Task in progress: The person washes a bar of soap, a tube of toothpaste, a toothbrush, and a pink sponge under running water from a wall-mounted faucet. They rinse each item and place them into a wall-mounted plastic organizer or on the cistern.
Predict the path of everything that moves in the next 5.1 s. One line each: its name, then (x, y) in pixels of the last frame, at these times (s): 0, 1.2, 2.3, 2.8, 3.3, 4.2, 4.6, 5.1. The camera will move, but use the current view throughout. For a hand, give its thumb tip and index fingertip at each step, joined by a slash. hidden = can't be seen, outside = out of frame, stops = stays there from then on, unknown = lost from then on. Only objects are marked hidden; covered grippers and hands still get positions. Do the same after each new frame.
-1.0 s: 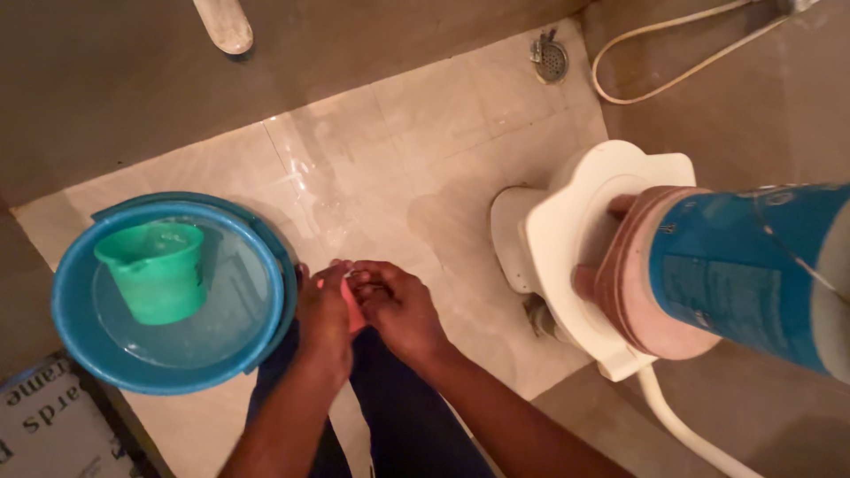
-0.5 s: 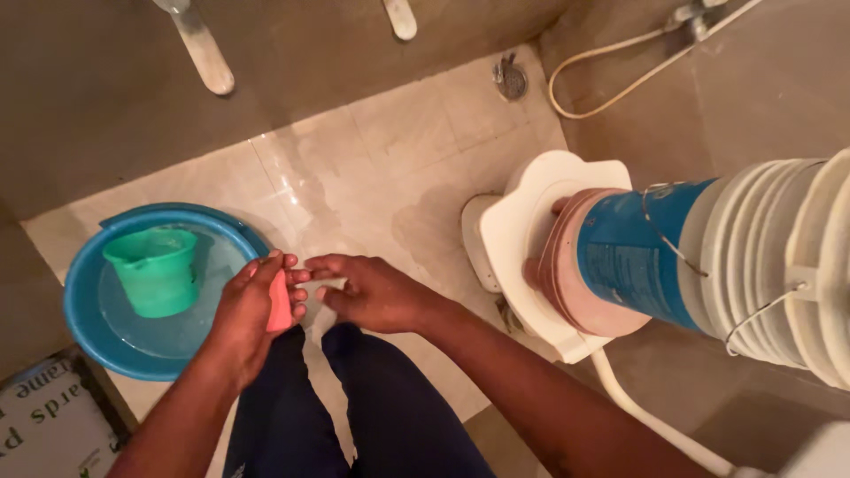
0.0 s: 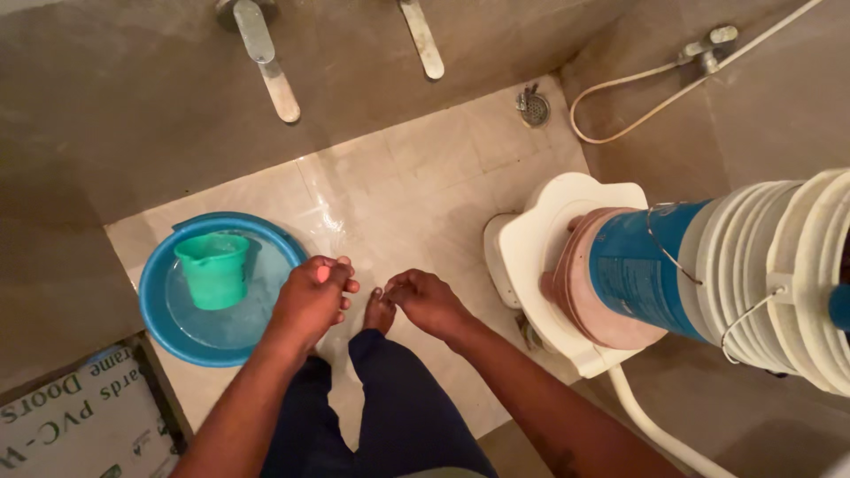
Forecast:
pink bar of soap: (323, 276) (73, 307) outside outside outside outside stops
left hand: (345, 263)/(352, 269) outside/(14, 267) outside unknown
right hand: (394, 289)/(394, 287) outside/(55, 300) outside unknown

